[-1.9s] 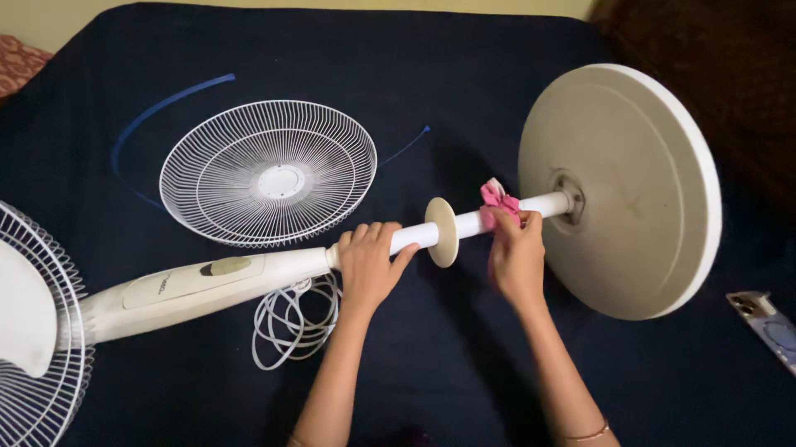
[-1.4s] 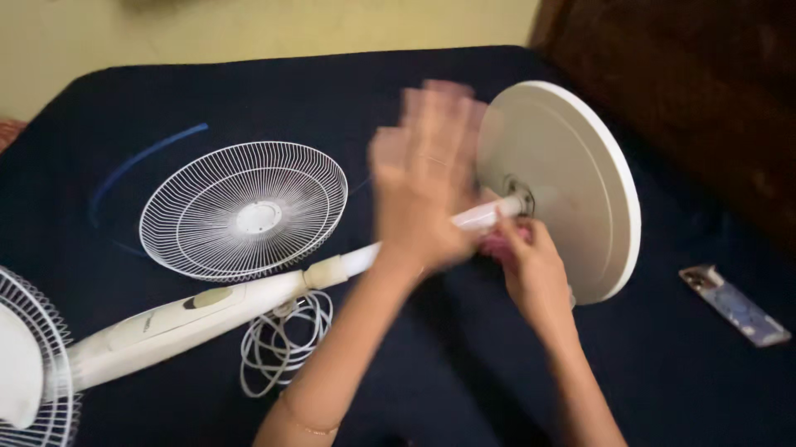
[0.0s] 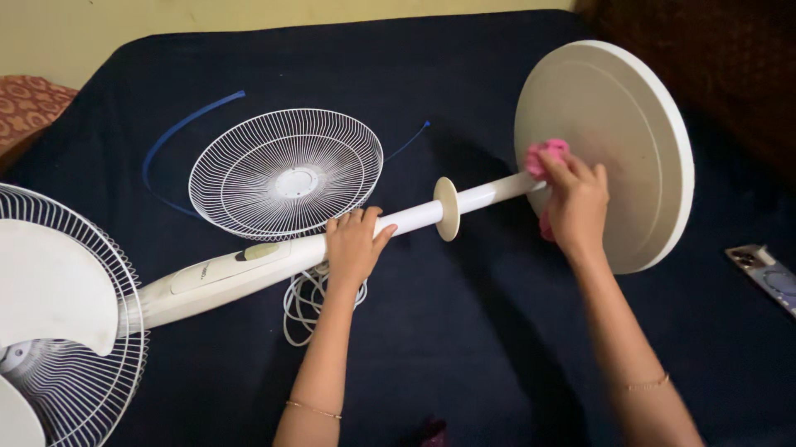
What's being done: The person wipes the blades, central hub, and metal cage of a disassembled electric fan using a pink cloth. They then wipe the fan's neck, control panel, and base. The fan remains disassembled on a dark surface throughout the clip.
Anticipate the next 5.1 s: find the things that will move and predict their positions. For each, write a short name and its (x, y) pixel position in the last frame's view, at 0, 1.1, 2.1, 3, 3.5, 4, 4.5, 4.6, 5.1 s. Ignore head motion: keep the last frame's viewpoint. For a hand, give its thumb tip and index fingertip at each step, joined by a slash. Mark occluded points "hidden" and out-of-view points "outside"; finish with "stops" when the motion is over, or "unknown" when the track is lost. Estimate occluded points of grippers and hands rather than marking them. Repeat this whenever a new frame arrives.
pink cloth: (545, 161) (391, 223) (480, 255) (510, 239) (526, 229) (535, 224) (531, 230) (529, 235) (523, 245)
cream plastic collar disc: (446, 209) (446, 209) (479, 195) (519, 178) (546, 171) (564, 167) stops
left hand: (394, 226)/(378, 212) (389, 245)/(369, 218) (483, 200)/(460, 189) (526, 187)/(504, 163) (546, 178)/(528, 159) (565, 167)/(550, 149) (568, 173)/(547, 148) (567, 172)/(547, 147) (568, 181)/(547, 137)
right hand: (554, 183)/(540, 157) (412, 237)/(403, 225) (473, 218)/(477, 218) (516, 200)/(517, 204) (533, 195)/(548, 184) (543, 192)/(564, 175) (536, 197)/(565, 179) (535, 198)/(560, 186) (523, 214)/(524, 204)

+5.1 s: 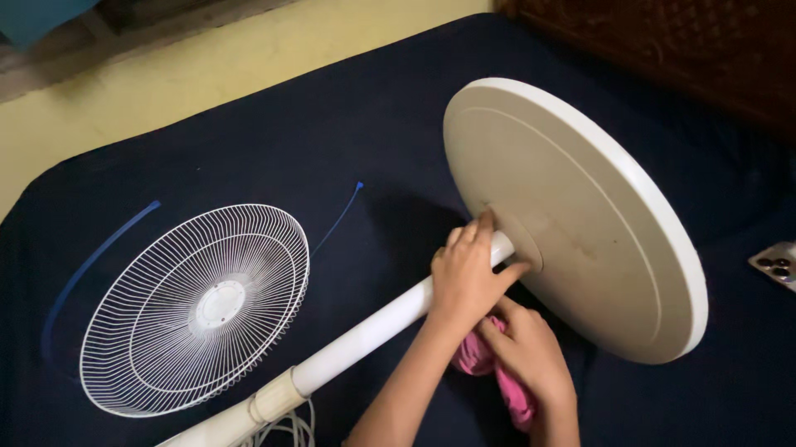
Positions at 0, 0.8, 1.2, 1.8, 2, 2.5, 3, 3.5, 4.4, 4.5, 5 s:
pink cloth: (491, 366) (488, 338) (495, 332) (495, 338) (495, 334) (476, 326) (488, 316) (482, 322) (410, 283) (415, 291) (419, 292)
left hand: (525, 266)/(481, 211) (523, 241)/(488, 250) (518, 244)/(487, 227) (524, 250)/(489, 229) (522, 242)/(484, 231) (507, 224)/(491, 237) (524, 244)/(481, 218) (507, 229)/(493, 244) (374, 334)/(364, 308) (374, 333)/(361, 307) (379, 333)/(363, 300)
right hand: (479, 322)/(480, 300) (493, 294)/(522, 254) (503, 290)/(520, 260) (505, 294)/(523, 263) (506, 296)/(524, 263) (491, 290)/(517, 257) (511, 284)/(525, 261) (505, 290)/(523, 261) (406, 322)/(412, 292) (423, 313)/(409, 282) (432, 313)/(415, 284)

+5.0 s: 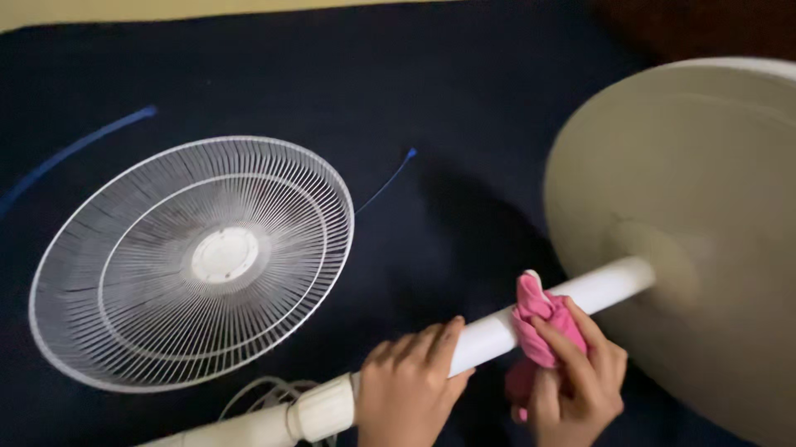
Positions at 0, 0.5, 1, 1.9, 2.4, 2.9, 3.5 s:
pink cloth: (541, 327) (534, 335) (493, 402) outside outside outside outside
left hand: (467, 364)/(456, 316) (468, 373)/(456, 322) outside outside outside outside outside
right hand: (551, 357)/(544, 317) (536, 367)/(532, 329) (496, 439)/(486, 400) outside outside outside outside

